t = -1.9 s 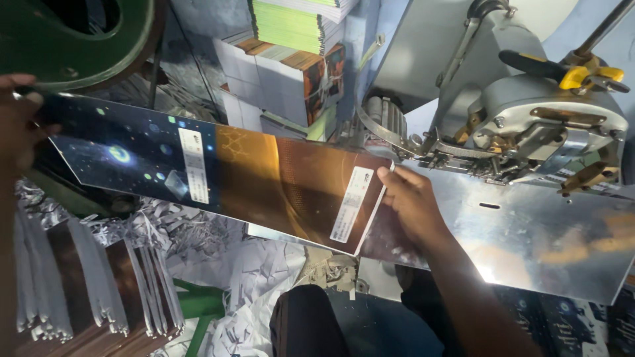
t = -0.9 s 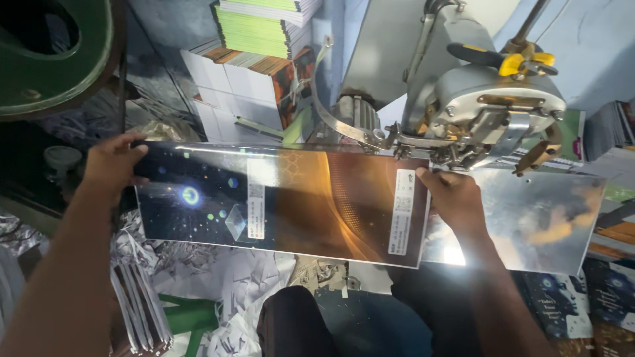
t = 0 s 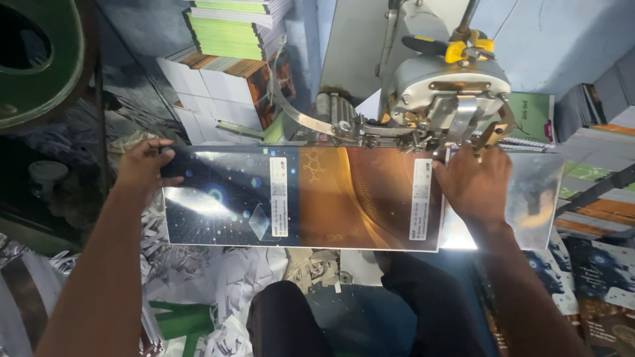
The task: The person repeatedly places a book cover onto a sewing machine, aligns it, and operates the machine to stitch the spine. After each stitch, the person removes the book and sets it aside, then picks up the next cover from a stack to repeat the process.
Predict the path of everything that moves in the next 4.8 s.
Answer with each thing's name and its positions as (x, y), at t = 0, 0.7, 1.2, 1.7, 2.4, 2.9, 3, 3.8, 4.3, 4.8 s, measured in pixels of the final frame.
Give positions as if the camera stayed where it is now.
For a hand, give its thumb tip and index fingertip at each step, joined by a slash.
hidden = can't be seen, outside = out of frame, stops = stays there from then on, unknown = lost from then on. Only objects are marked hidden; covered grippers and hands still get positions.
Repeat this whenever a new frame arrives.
long blue-and-brown glossy notebook: (299, 197) (304, 200) (307, 201) (341, 201) (366, 201) (395, 198) (397, 199) (435, 198) (440, 197) (467, 201)
left hand: (171, 154)/(172, 145) (177, 155)/(177, 147) (183, 158)/(181, 146) (216, 157)/(213, 145) (240, 158)/(234, 144) (269, 156)/(263, 143) (270, 156)/(264, 143) (301, 165)/(299, 154) (304, 166)/(306, 158) (333, 169)/(338, 162)
right hand: (436, 168)/(454, 159) (442, 175)/(445, 147) (443, 176)/(449, 150) (482, 175)/(486, 150) (508, 172)/(510, 148) (539, 169)/(543, 145) (541, 169)/(545, 145) (458, 175)/(454, 146) (461, 175)/(461, 145) (436, 175)/(446, 144)

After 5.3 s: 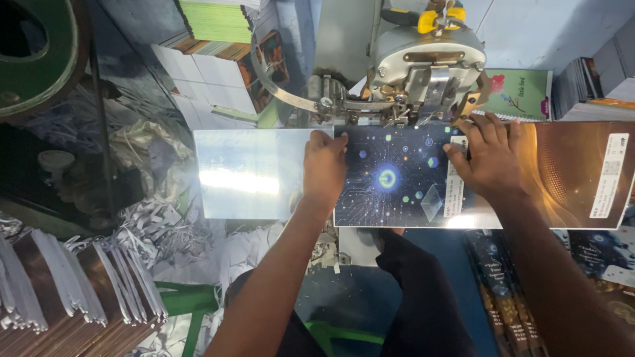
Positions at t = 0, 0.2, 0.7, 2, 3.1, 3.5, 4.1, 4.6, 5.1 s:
long blue-and-brown glossy notebook: (476, 175) (476, 174) (499, 176) (524, 175) (601, 188) outside outside (600, 301) (594, 281)
left hand: (342, 146)/(347, 140) (342, 146)/(347, 139) (358, 155)/(365, 137) (381, 164)/(383, 143) (387, 177)/(377, 145) (385, 178)/(377, 145) (379, 181)/(373, 149) stops
right hand: (447, 150)/(461, 121) (448, 150)/(462, 122) (415, 153)/(428, 118) (462, 161)/(461, 118) (613, 167)/(617, 150) outside outside (603, 313)/(600, 285) (628, 232)/(632, 228)

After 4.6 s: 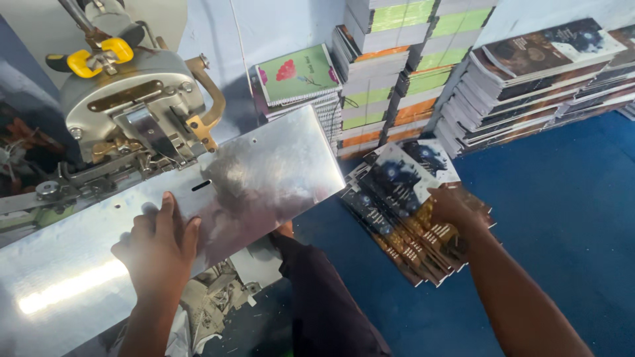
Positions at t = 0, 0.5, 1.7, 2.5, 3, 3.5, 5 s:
long blue-and-brown glossy notebook: (432, 205) (408, 202) (408, 202) (408, 202) (408, 202) hidden hidden
left hand: (196, 224)/(166, 197) (193, 222)/(161, 196) (165, 239)/(166, 231) (75, 292)/(43, 268) outside outside outside
right hand: (439, 212)/(429, 192) (413, 152)/(414, 147) (218, 190)/(226, 179) (106, 235)/(79, 201) (89, 227)/(73, 192) (86, 234)/(63, 201) (92, 238)/(69, 202)

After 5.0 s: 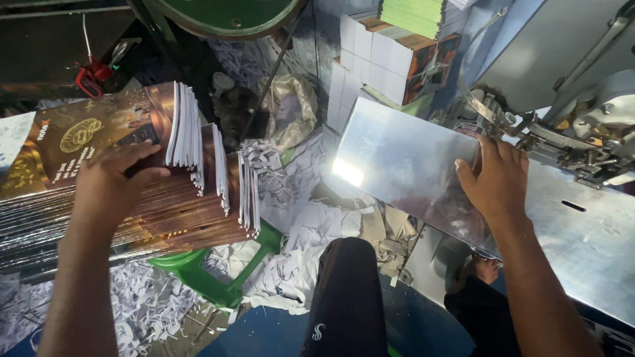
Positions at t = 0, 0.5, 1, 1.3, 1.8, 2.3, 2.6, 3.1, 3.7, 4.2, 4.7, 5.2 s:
long blue-and-brown glossy notebook: (32, 151) (36, 153) (78, 155) (125, 150) (173, 150) (194, 146) (197, 146) (200, 147) (226, 146) (291, 155) (298, 164) (305, 142)
left hand: (168, 174)/(154, 146) (154, 148)/(148, 147) (207, 157)/(205, 150) (269, 170)/(262, 156) (330, 194)/(314, 168) (279, 112)/(272, 104) (284, 110)/(276, 95) (282, 109)/(272, 92) (310, 110)/(300, 94) (270, 99)/(243, 89) (200, 82)/(165, 93) (112, 72)/(132, 87)
right hand: (457, 165)/(480, 136) (459, 164)/(481, 134) (426, 155)/(444, 140) (336, 143)/(325, 149) (326, 149)/(317, 145) (351, 158)/(343, 149) (352, 159)/(344, 152) (352, 160)/(349, 144) (365, 186)/(360, 178) (430, 216)/(422, 209) (439, 227)/(430, 222) (442, 212)/(435, 212)

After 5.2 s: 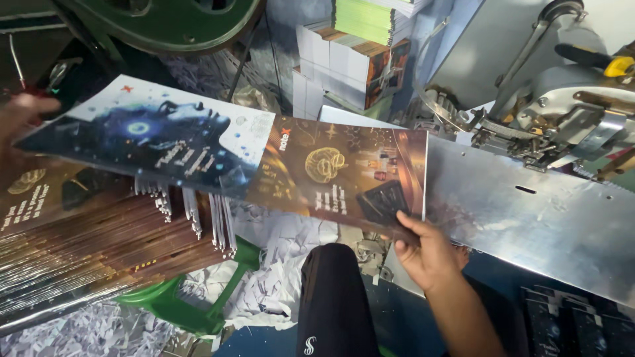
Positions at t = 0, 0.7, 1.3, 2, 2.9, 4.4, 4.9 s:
long blue-and-brown glossy notebook: (262, 159) (288, 143) (265, 135) (267, 95) (318, 142) (394, 175) (398, 177)
left hand: (41, 100)/(69, 113) (97, 64)/(80, 39) (99, 36)/(98, 12) (147, 22)/(154, 16) (232, 80)/(234, 67) (296, 111)/(302, 98) (300, 114)/(307, 99)
right hand: (403, 215)/(396, 215) (488, 186)/(446, 205) (458, 222)/(436, 215) (423, 161)/(414, 166) (451, 155)/(460, 174) (545, 192)/(564, 173) (548, 194)/(564, 176)

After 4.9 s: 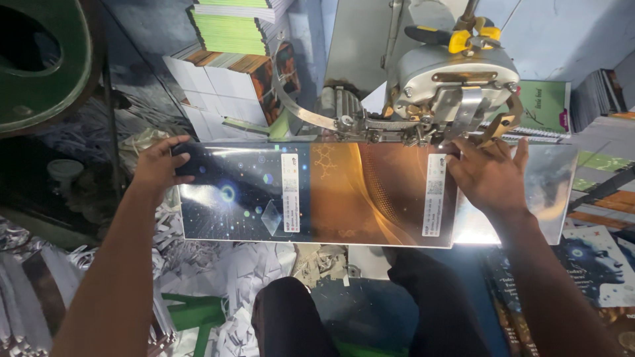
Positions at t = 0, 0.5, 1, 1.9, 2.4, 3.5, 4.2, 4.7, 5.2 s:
long blue-and-brown glossy notebook: (311, 192) (312, 194) (334, 194) (360, 195) (384, 196) (418, 196) (450, 197) (450, 196) (473, 198)
left hand: (187, 158)/(189, 139) (193, 157)/(190, 139) (210, 156)/(207, 136) (235, 159)/(231, 139) (258, 159)/(254, 139) (283, 170)/(284, 155) (311, 176)/(316, 157) (310, 175)/(317, 155) (335, 182)/(338, 158)
right hand: (449, 164)/(458, 141) (452, 166)/(458, 139) (476, 166)/(484, 145) (509, 167)/(513, 143) (537, 164)/(542, 141) (499, 161)/(512, 139) (457, 170)/(474, 142) (455, 167)/(473, 142) (434, 171)/(446, 138)

